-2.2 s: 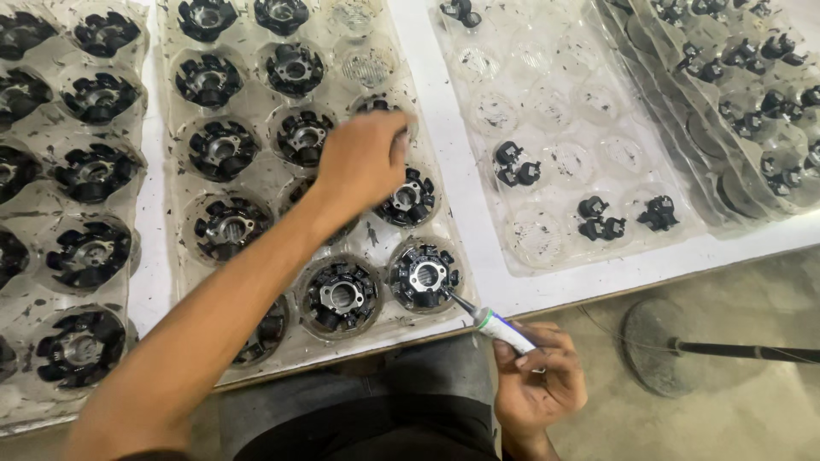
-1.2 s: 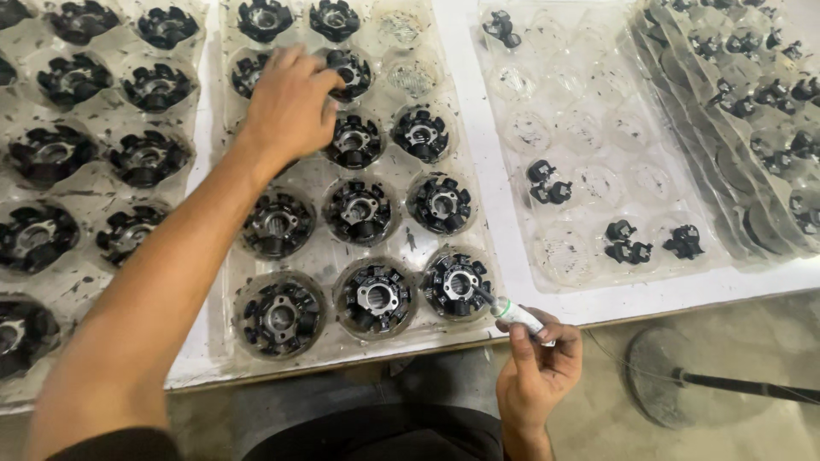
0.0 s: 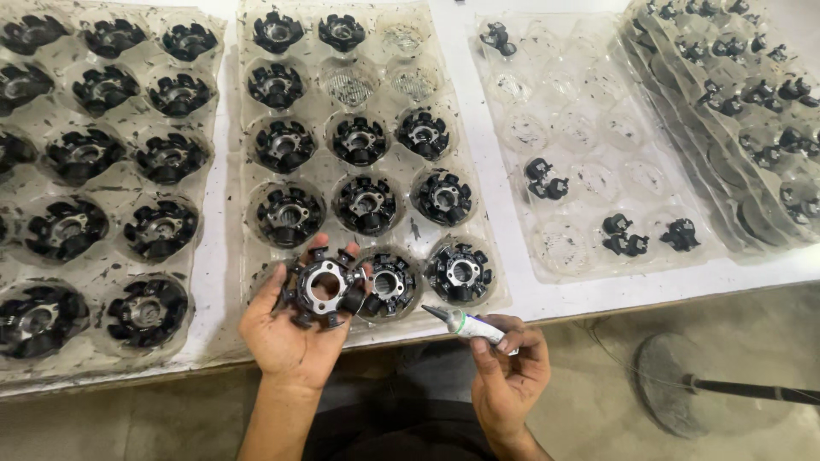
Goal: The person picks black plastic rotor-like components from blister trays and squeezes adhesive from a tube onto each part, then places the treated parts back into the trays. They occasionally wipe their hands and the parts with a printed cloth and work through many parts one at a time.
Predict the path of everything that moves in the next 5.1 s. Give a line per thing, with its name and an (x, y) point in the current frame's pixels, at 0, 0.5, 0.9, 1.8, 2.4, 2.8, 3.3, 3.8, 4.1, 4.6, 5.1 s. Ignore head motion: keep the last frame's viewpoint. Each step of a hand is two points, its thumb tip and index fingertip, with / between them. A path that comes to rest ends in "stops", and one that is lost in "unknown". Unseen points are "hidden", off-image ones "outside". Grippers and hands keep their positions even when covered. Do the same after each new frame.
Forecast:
white and blue adhesive tube: (477, 329) (485, 349) (466, 374) (457, 359) (454, 352) (453, 347) (448, 334) (500, 299) (526, 314) (532, 331) (505, 307)
black rotor with metal hub: (325, 286) (324, 313) (367, 335) (372, 297) (339, 298) (357, 296) (353, 282) (329, 63) (349, 74) stops
black rotor with metal hub: (341, 31) (341, 31) (341, 31) (341, 31) (341, 31) (341, 31) (341, 31) (341, 31) (341, 31) (339, 20) (337, 145)
left hand: (275, 268)/(321, 241) (265, 286)/(314, 239) (338, 335)/(373, 285) (361, 305)/(390, 267) (304, 293)/(341, 253) (319, 283)/(359, 260) (318, 268)/(361, 252) (297, 21)/(307, 27) (336, 58)/(335, 54) (354, 32)/(329, 19) (308, 147)/(327, 152)
right hand: (480, 344)/(504, 346) (484, 364)/(512, 371) (468, 378)/(495, 403) (466, 363)/(483, 386) (454, 355)/(477, 384) (461, 345)/(475, 376) (458, 338)/(472, 360) (496, 305)/(520, 320) (525, 323)/(543, 339) (531, 336)/(553, 354) (496, 317)/(523, 326)

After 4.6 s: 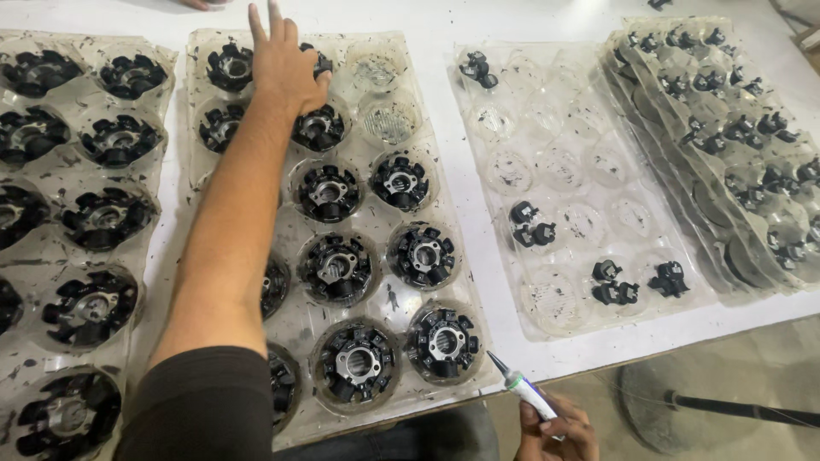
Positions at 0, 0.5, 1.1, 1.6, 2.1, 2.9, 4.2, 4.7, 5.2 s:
white and blue adhesive tube: (529, 394) (500, 379) (447, 432) (440, 460) (440, 455) (441, 443) (531, 370) (528, 396) (524, 392)
black rotor with metal hub: (311, 64) (297, 262) outside outside outside (314, 425) (250, 183) (287, 107) (306, 67)
left hand: (329, 72)/(302, 58) (270, 240)/(296, 231) (282, 427)/(326, 355) (333, 460)/(362, 389) (328, 429)/(355, 372) (285, 380)/(328, 341) (217, 131)/(251, 128) unknown
right hand: (529, 400)/(553, 422) (491, 390)/(521, 403) (440, 442)/outside outside (450, 452)/outside (446, 436)/outside (528, 374)/(548, 394) (533, 402)/(547, 420) (527, 399)/(540, 416)

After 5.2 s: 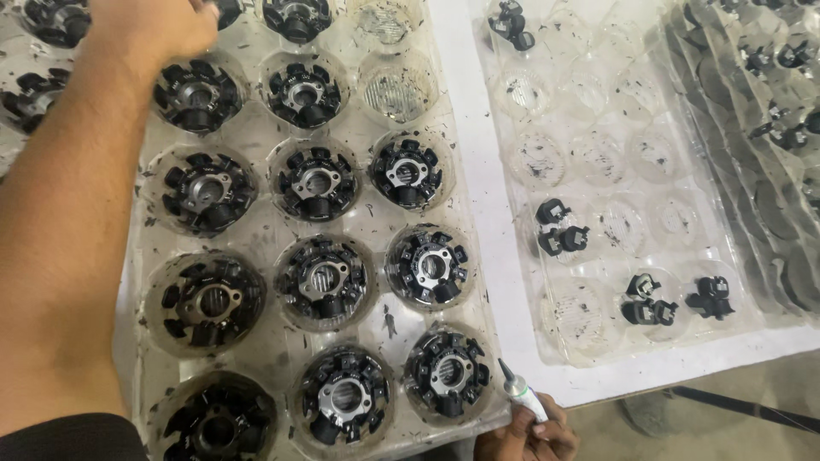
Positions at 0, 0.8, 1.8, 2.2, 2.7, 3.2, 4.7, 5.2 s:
white and blue adhesive tube: (527, 400) (563, 389) outside outside outside outside (537, 378) (531, 404)
black rotor with metal hub: (215, 8) outside outside outside outside outside hidden hidden
left hand: (220, 19)/(200, 22) (60, 401)/(123, 339) outside outside/(313, 442) outside/(259, 408) (236, 457)/(289, 394) unknown
right hand: (529, 408)/(541, 425) (552, 396)/(578, 413) outside outside outside outside (530, 383)/(553, 410) (524, 405)/(546, 434)

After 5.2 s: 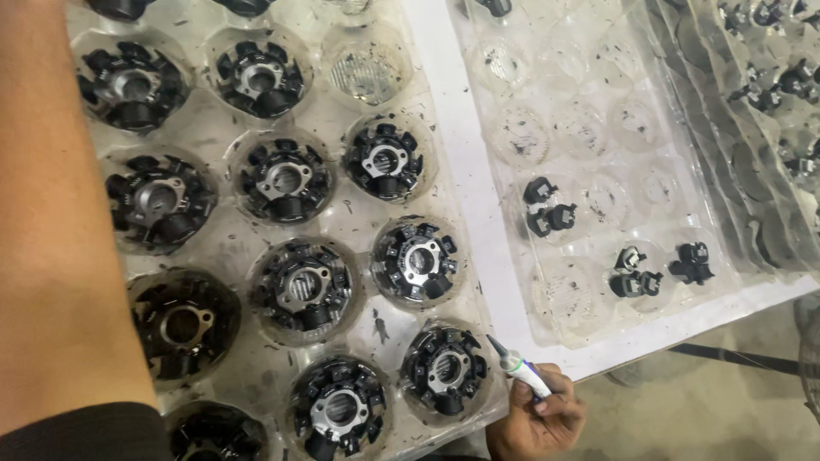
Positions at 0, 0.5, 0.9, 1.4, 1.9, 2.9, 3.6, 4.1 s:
white and blue adhesive tube: (527, 375) (504, 362) (526, 357) (593, 415) (595, 417) (631, 434) (649, 407) (650, 396)
small black plastic bobbin: (692, 254) (692, 254) (692, 254) (692, 254) (692, 254) (701, 242) (629, 301) (618, 312)
right hand: (520, 377)/(543, 403) (498, 366)/(520, 390) (519, 371)/(540, 388) (590, 422)/(607, 443) (590, 423)/(604, 442) (628, 442)/(638, 460) (633, 402)/(665, 443) (648, 401)/(667, 435)

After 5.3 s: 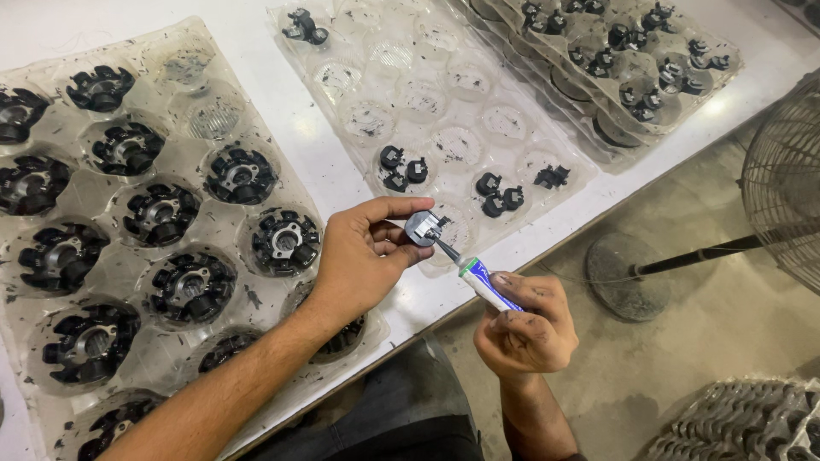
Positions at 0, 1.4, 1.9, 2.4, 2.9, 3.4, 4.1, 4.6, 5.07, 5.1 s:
white and blue adhesive tube: (489, 287) (481, 289) (529, 300) (582, 345) (584, 348) (605, 356) (585, 318) (558, 318) stops
small black plastic bobbin: (424, 228) (417, 253) (429, 222) (537, 148) (544, 162) (542, 155) stops
small black plastic bobbin: (546, 178) (546, 178) (546, 178) (546, 178) (546, 178) (553, 174) (539, 243) (524, 255) (515, 253) (515, 251)
left hand: (423, 253)/(430, 207) (413, 266)/(426, 243) (430, 243)/(427, 209) (522, 164)/(525, 143) (520, 169)/(524, 151) (546, 191)/(529, 149) (516, 265)/(525, 225) (498, 269)/(515, 233) (492, 269)/(511, 231) (491, 269)/(510, 231)
right hand: (489, 304)/(504, 316) (492, 303)/(500, 316) (520, 307)/(541, 330) (574, 344)/(594, 370) (575, 350)/(595, 371) (600, 358)/(619, 382) (572, 317)/(607, 347) (564, 321)/(580, 350) (558, 322)/(574, 346) (557, 322)/(574, 347)

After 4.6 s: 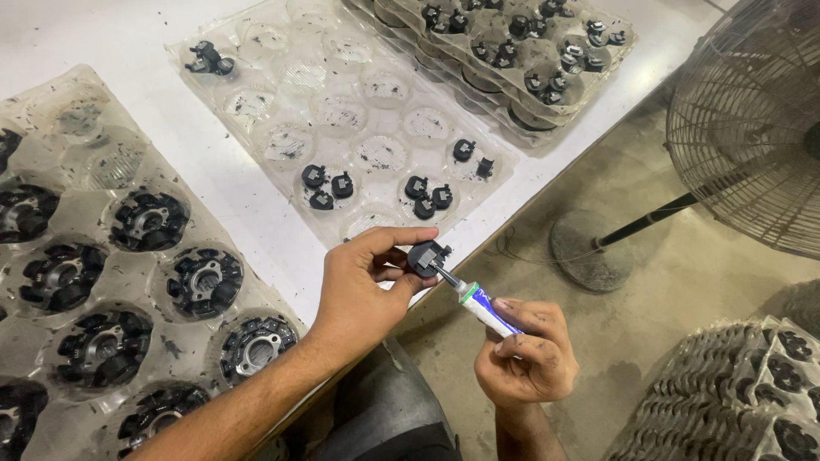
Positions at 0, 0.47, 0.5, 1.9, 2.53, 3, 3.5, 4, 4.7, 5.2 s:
white and blue adhesive tube: (489, 311) (485, 310) (485, 310) (493, 313) (536, 307) (563, 311) (552, 323) (513, 326) (517, 299) (475, 277)
small black plastic bobbin: (427, 259) (421, 257) (421, 256) (431, 275) (430, 232) (451, 163) hidden hidden (461, 173) (461, 173)
small black plastic bobbin: (484, 168) (484, 168) (484, 168) (484, 168) (484, 168) (484, 168) (484, 168) (457, 183) (413, 208) (398, 219)
left hand: (424, 273)/(433, 235) (419, 274)/(431, 234) (418, 274)/(429, 233) (428, 289)/(440, 266) (434, 248)/(430, 215) (454, 175)/(440, 158) (464, 192)/(433, 167) (477, 179)/(496, 165) (425, 219)/(421, 196) (405, 239)/(404, 201)
right hand: (497, 313)/(511, 340) (492, 314)/(506, 337) (492, 315)/(505, 337) (498, 313)/(513, 343) (524, 307)/(550, 335) (554, 311)/(578, 340) (545, 325)/(565, 344) (506, 331)/(524, 344) (511, 308)/(537, 319) (468, 280)/(497, 299)

